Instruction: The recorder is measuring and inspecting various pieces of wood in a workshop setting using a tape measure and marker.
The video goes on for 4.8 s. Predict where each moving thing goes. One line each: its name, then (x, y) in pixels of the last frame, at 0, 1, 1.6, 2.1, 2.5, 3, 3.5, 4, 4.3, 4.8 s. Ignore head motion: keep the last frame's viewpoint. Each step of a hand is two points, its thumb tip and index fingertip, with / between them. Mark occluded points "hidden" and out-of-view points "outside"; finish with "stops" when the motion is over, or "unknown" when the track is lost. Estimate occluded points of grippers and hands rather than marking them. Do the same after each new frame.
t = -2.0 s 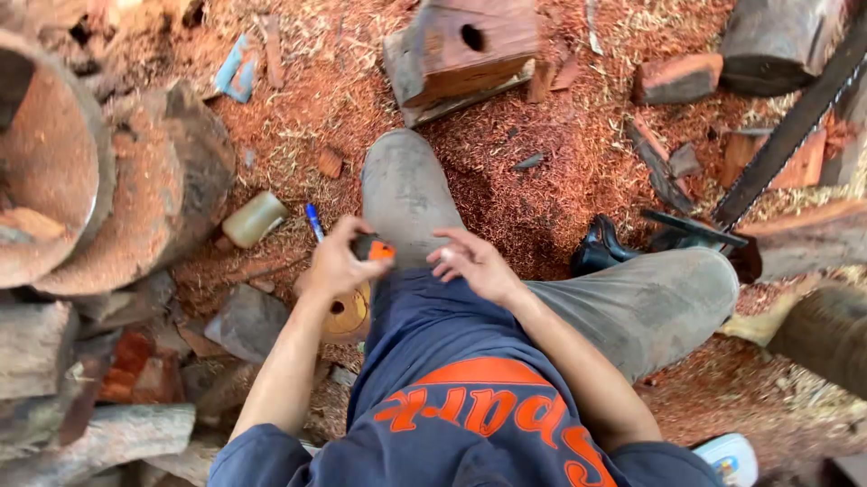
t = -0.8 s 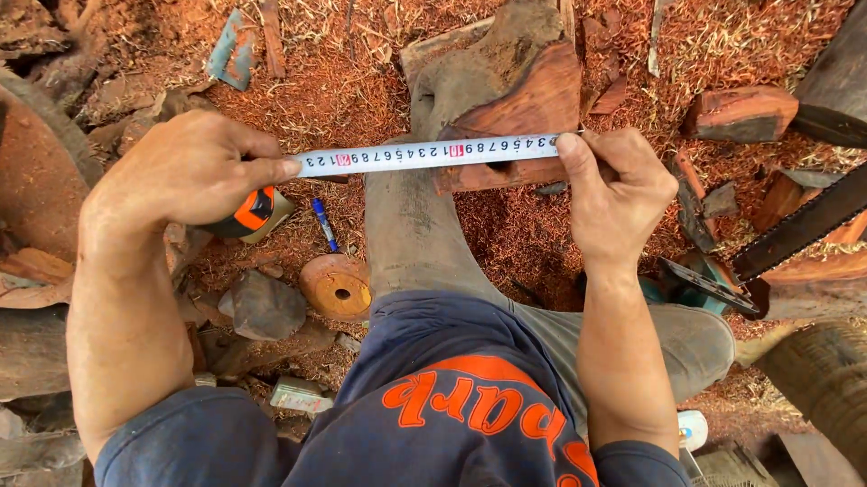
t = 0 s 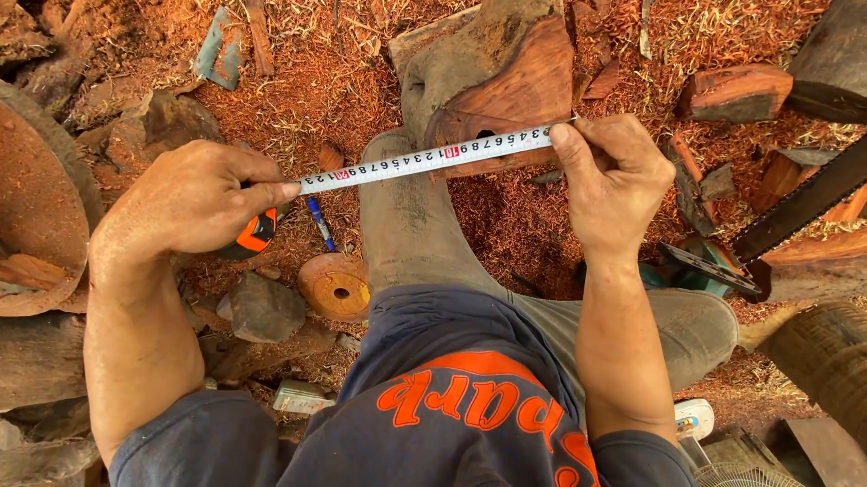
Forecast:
orange and black tape measure: (252, 231) (217, 200) (205, 210) (332, 212) (342, 224) stops
reddish wood chunk with a hole: (494, 88) (494, 88) (494, 88) (494, 88) (494, 88) (570, 64) (609, 67) (502, 171) (474, 169) (466, 148)
left hand: (290, 195)/(281, 190) (253, 157)/(245, 145) (232, 172)/(237, 165) (336, 186)/(317, 181) (420, 208)/(369, 70) (536, 63)/outside (586, 38)/outside (451, 217)/(427, 169) (452, 261)/(427, 232) (430, 153)/(388, 119)
right hand: (556, 131)/(574, 124) (548, 81)/(552, 85) (620, 78)/(596, 85) (537, 220)/(538, 198) (528, 229)/(533, 204) (552, 215)/(560, 191) (566, 225)/(569, 203) (574, 202)/(545, 166) (508, 209)/(501, 178) (519, 188)/(515, 166)

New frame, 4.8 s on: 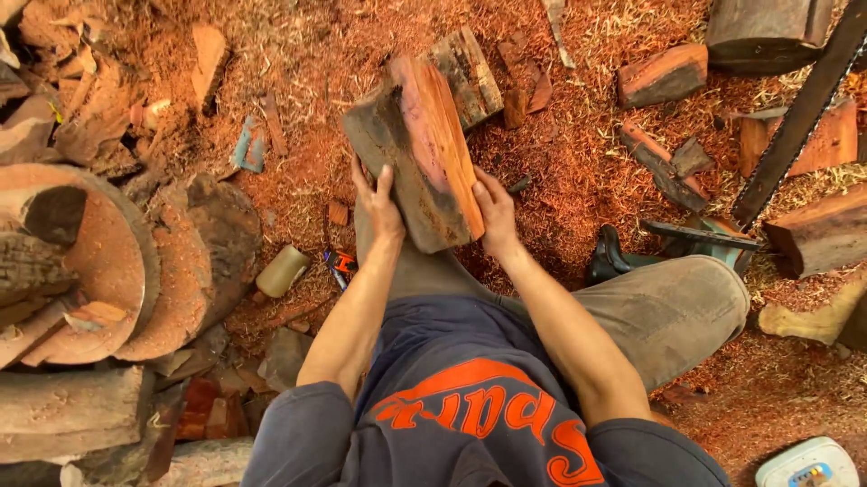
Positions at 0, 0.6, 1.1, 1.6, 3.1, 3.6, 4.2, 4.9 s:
reddish wood chunk with a hole: (416, 153) (389, 88) (395, 103) (411, 111) (384, 108) (379, 98) (383, 100) (385, 101)
left hand: (388, 164)/(355, 149) (388, 104)/(343, 97) (372, 95)/(330, 81) (364, 91)/(322, 74) (305, 79)/(280, 80) (308, 52)/(273, 40) (312, 46)/(276, 38) (313, 49)/(284, 39)
right hand: (478, 183)/(476, 168) (465, 203)/(471, 191) (495, 184)/(499, 158) (549, 150)/(557, 126) (528, 169)/(532, 143) (518, 167)/(523, 144) stops

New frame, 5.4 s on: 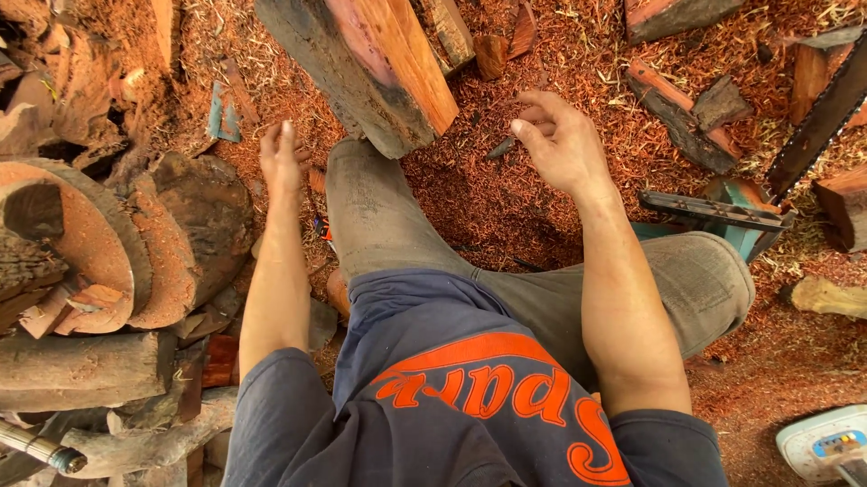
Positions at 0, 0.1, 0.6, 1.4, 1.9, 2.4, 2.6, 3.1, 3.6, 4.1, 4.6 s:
reddish wood chunk with a hole: (366, 65) (366, 65) (369, 24) outside outside (367, 38) (382, 37) (430, 35) outside outside (426, 15)
left hand: (286, 118)/(274, 119) (262, 109)/(260, 114) outside (402, 57)/(371, 28) (390, 52)/outside (395, 73)/(324, 31) (399, 45)/(328, 11) outside outside outside outside
right hand: (517, 127)/(525, 95) (514, 125)/(524, 94) (466, 126)/(495, 85) outside (552, 71)/(545, 80) (523, 108)/(524, 97) (506, 102)/(508, 88) (524, 82)/(527, 65) (565, 56)/(573, 30) (619, 72)/(615, 52) (591, 91)/(590, 71)

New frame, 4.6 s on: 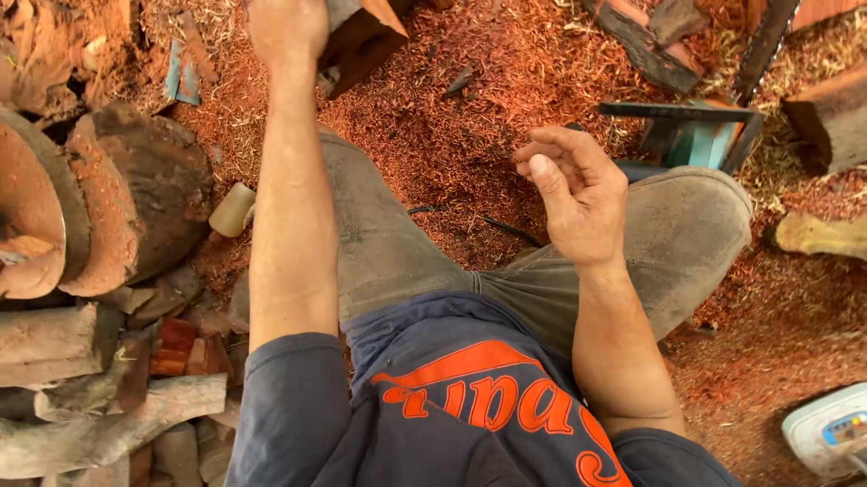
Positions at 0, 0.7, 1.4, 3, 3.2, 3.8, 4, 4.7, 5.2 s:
reddish wood chunk with a hole: (360, 34) (322, 25) outside hidden outside outside outside outside outside
left hand: outside (315, 52)/(339, 84) (419, 46)/(333, 18) (462, 185)/(442, 126) (466, 181)/(445, 123) (402, 68)/(358, 45) (414, 59)/(342, 12) (391, 43)/outside (390, 50)/(363, 34)
right hand: (536, 159)/(534, 133) (350, 34)/outside outside unknown

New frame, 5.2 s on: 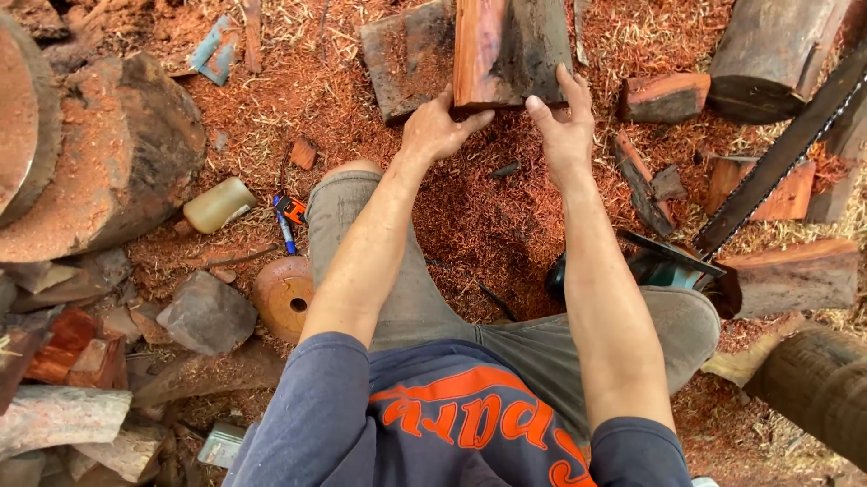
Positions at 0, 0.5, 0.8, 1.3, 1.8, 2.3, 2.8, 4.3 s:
reddish wood chunk with a hole: (511, 51) (500, 40) (477, 50) (462, 47) (442, 46) (453, 41) (453, 41) (415, 26)
left hand: (491, 116)/(458, 94) (470, 102)/(456, 126) (457, 81)/(406, 39) (454, 71)/(410, 50) (434, 115)/(391, 87) (480, 188)/(467, 166) (481, 181)/(469, 150) (434, 63)/(381, 31)
right hand: (526, 99)/(563, 62) (503, 116)/(552, 66) (499, 149)/(530, 104) (546, 209)/(564, 187) (528, 186)/(554, 144) (510, 210)/(524, 171) (505, 202)/(519, 165) (491, 223)/(504, 187)

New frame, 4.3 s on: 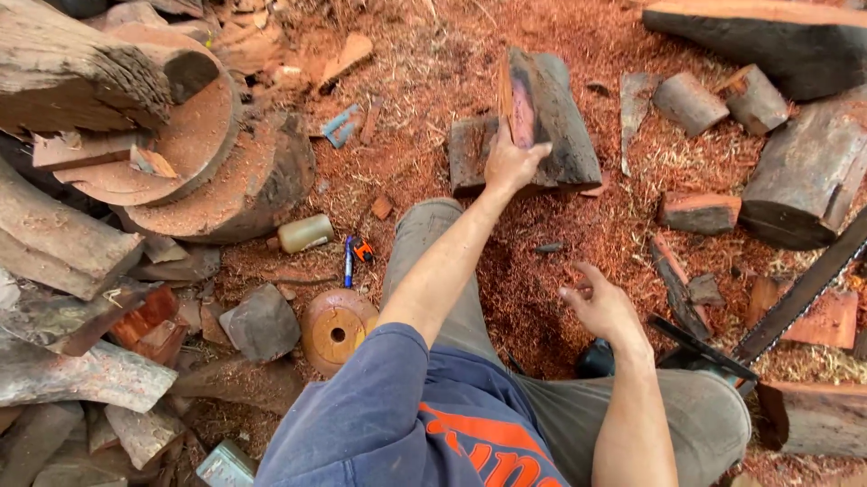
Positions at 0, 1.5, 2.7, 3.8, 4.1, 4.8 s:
reddish wood chunk with a hole: (549, 119) (598, 120) (598, 120) (540, 103) (535, 106) (436, 98)
left hand: (542, 151)/(502, 119) (531, 232)/(523, 213) outside (530, 135)/(471, 86) (513, 140)/(476, 92) (423, 146)/(422, 127)
right hand: (562, 291)/(578, 264) (567, 270)/(583, 243) (549, 265)/(564, 238) (542, 267)/(559, 242) (547, 269)/(565, 247) (548, 268)/(559, 249)

